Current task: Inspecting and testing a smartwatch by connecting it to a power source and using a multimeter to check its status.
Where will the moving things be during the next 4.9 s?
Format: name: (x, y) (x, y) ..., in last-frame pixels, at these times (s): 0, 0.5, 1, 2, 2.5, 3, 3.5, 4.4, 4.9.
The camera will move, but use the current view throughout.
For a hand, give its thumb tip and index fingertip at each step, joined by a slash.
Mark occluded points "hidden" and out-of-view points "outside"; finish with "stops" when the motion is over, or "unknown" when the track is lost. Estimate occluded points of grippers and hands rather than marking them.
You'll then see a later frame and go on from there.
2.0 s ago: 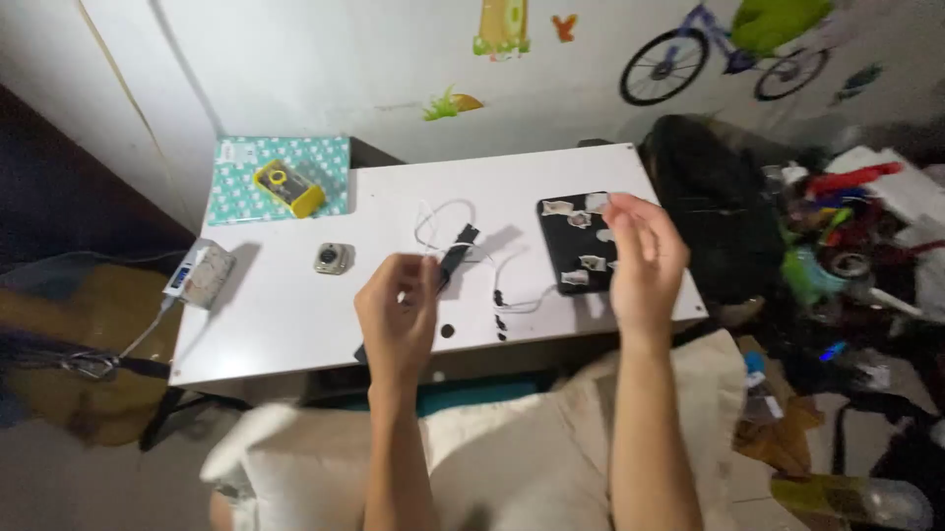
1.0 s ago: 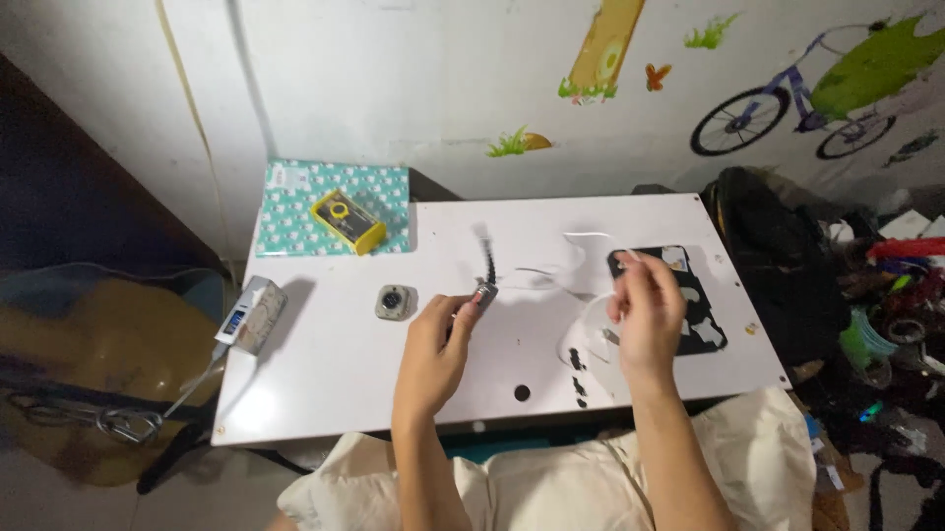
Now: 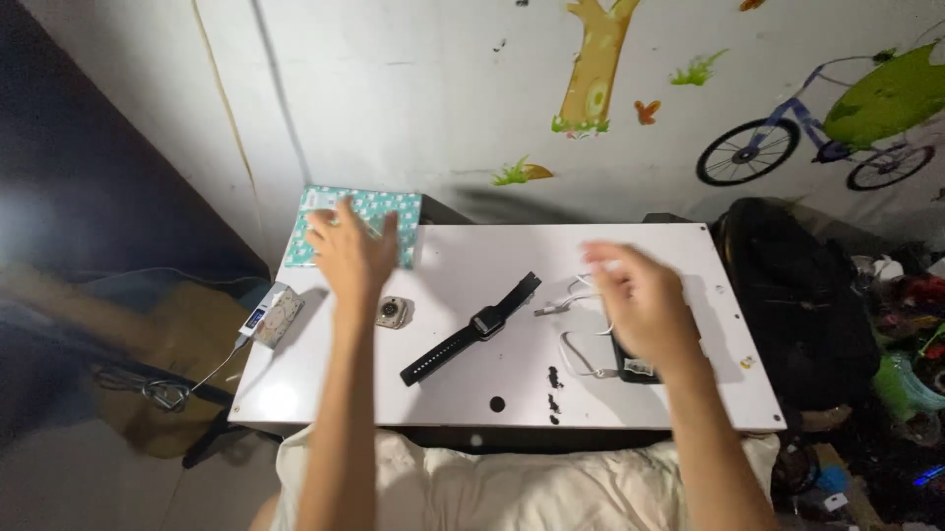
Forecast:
yellow power bank: (373, 231) (374, 225) (507, 339) (514, 358) (515, 352) (519, 350) (500, 340) (316, 297) (311, 253)
white charging cable: (582, 317) (571, 354) (575, 424) (575, 440) (575, 439) (578, 429) (565, 408) (529, 445) (398, 324)
left hand: (393, 221)/(348, 202) (395, 244)/(359, 209) (499, 375)/(496, 308) (513, 379)/(516, 330) (512, 375)/(522, 325) (515, 369)/(535, 332) (502, 363)/(511, 317) (336, 316)/(290, 282) (326, 255)/(295, 230)
right hand: (595, 270)/(582, 250) (554, 314)/(555, 310) (564, 355)/(564, 329) (555, 356)/(545, 347) (556, 340)/(549, 350) (550, 340)/(552, 362) (532, 342)/(545, 346) (492, 433)/(470, 392) (631, 499)/(578, 441)

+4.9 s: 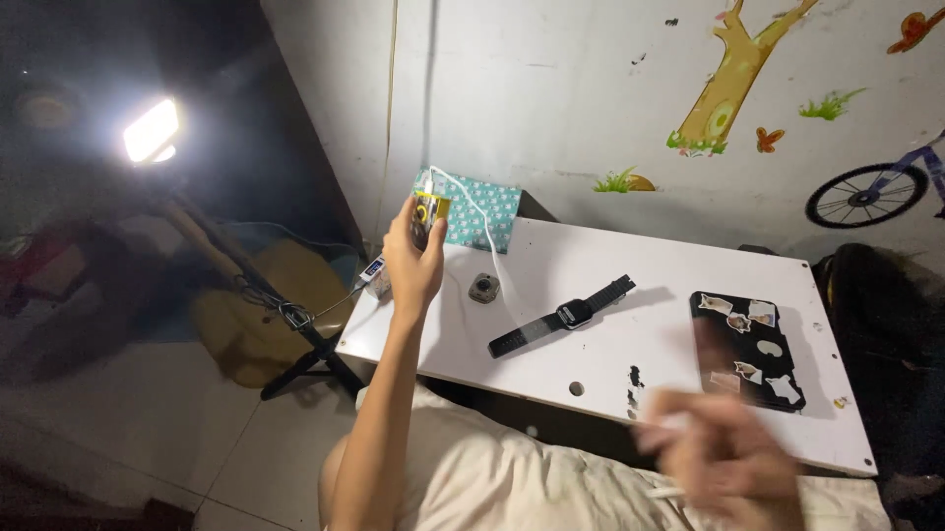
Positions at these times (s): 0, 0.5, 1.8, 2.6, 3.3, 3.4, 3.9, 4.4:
silver strapless smartwatch: (484, 288) (484, 288) (492, 282) (595, 358) (602, 358) (606, 358) (630, 369) (616, 381)
yellow power bank: (427, 217) (455, 237) (455, 252) stops
white charging cable: (502, 288) hidden (585, 300) (554, 272) (549, 273) (549, 279) (538, 286) (524, 296)
left hand: (440, 221)/(415, 196) (469, 247)/(442, 219) (503, 301)/(500, 267) (578, 358)/(602, 315) (597, 368)/(602, 310) (605, 373)/(607, 311) (641, 414)/(637, 330) (646, 435)/(621, 336)

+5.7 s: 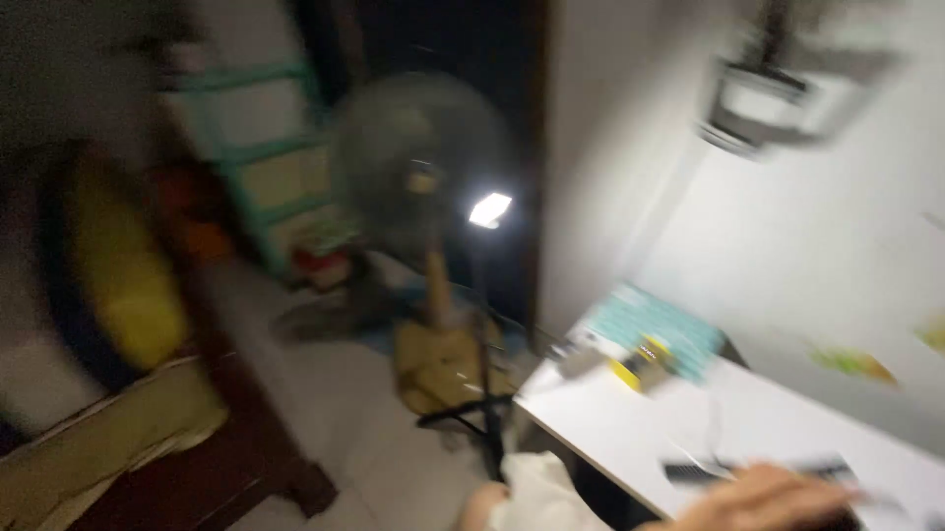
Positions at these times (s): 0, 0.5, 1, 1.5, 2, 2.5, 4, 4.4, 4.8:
white charging cable: (712, 428) (725, 425) (738, 421) (750, 419) (748, 418) (751, 416) stops

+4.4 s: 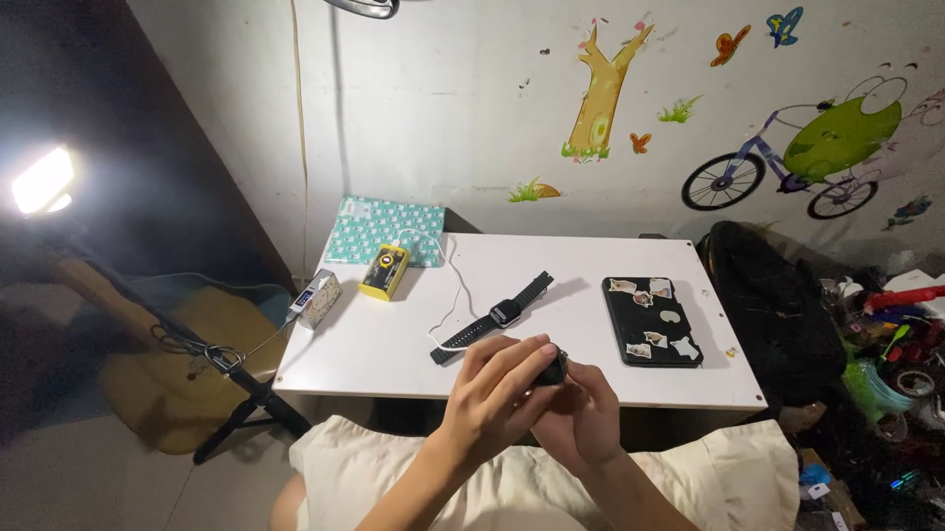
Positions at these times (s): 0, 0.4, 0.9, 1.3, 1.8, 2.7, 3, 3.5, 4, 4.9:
silver strapless smartwatch: (551, 366) (549, 367) (546, 360) (541, 356) (543, 363) (542, 362) (529, 350) (522, 336) (520, 351) (480, 339)
white charging cable: (458, 289) (458, 289) (459, 290) (482, 281) (482, 282) (480, 285) (479, 289) (473, 290) (470, 294) (495, 297)
left hand: (552, 378)/(549, 348) (550, 372)/(549, 348) (557, 383)/(539, 331) (541, 372)/(538, 330) (535, 382)/(539, 336) (534, 382)/(537, 336) (538, 361)/(522, 333) (530, 350)/(524, 316) (513, 337)/(540, 326) (465, 319)/(507, 311)
right hand: (570, 365)/(541, 353) (569, 364)/(542, 353) (567, 360)/(533, 345) (550, 379)/(555, 349) (549, 388)/(566, 358) (551, 384)/(565, 357) (549, 367)/(539, 343) (526, 363)/(535, 339) (541, 350)/(540, 340) (637, 301)/(626, 299)

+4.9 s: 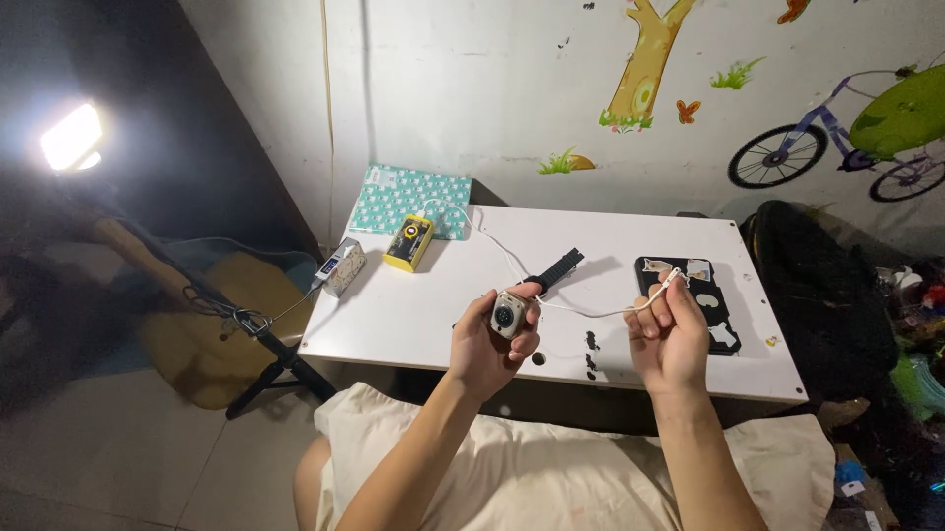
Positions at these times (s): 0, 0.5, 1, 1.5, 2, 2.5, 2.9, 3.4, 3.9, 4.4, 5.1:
black smartwatch with strap: (534, 285) (534, 285) (534, 285) (534, 285) (528, 308) (479, 289) (510, 305) (554, 321) (558, 320) (578, 332) (573, 331)
silver strapless smartwatch: (508, 314) (505, 316) (427, 295) stops
white charging cable: (523, 271) (522, 271) (531, 275) (537, 276) (540, 265) (535, 282) (497, 248) (510, 275) (501, 272) (485, 273) (483, 272)
left hand: (492, 293)/(535, 287) (494, 293)/(532, 285) (435, 304)/(424, 281) (524, 309)/(509, 276) (518, 322)/(527, 300) (450, 273)/(486, 267) (476, 292)/(523, 291) (521, 317)/(568, 325) (547, 338)/(552, 311) (588, 363)/(556, 288) (575, 354)/(554, 292)
right hand: (675, 282)/(663, 279) (679, 281)/(668, 277) (686, 283)/(682, 269) (660, 286)/(663, 277) (698, 290)/(702, 281) (685, 305)/(689, 302) (581, 341)/(587, 346) (550, 354)/(547, 350) (561, 359)/(567, 333) (592, 339)/(578, 325) (581, 340)/(562, 314)

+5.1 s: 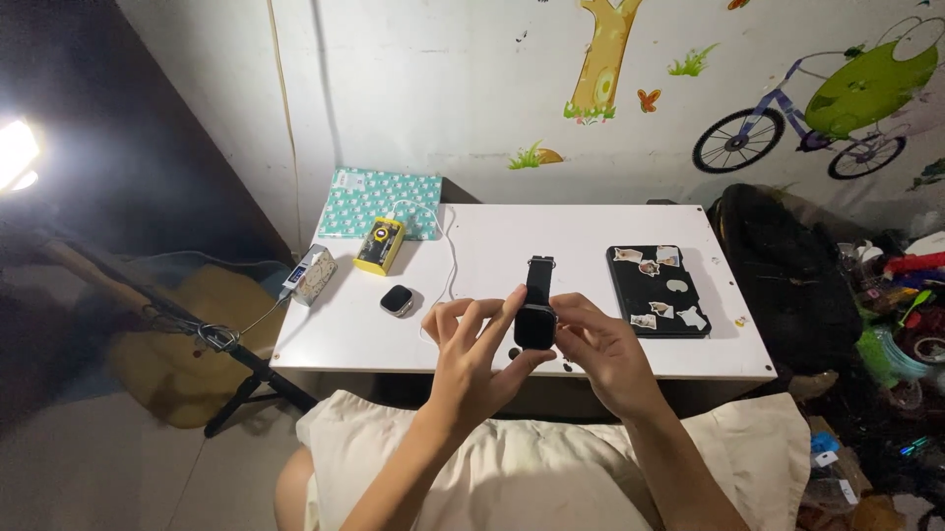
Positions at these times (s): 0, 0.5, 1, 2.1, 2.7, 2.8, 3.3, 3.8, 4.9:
right hand: (555, 334)/(535, 309) (550, 336)/(529, 310) (554, 330)/(532, 316) (549, 329)/(523, 319) (546, 327)/(521, 314) (546, 327)/(522, 313) (545, 327)/(519, 313) (543, 328)/(520, 313) (559, 319)/(548, 326)

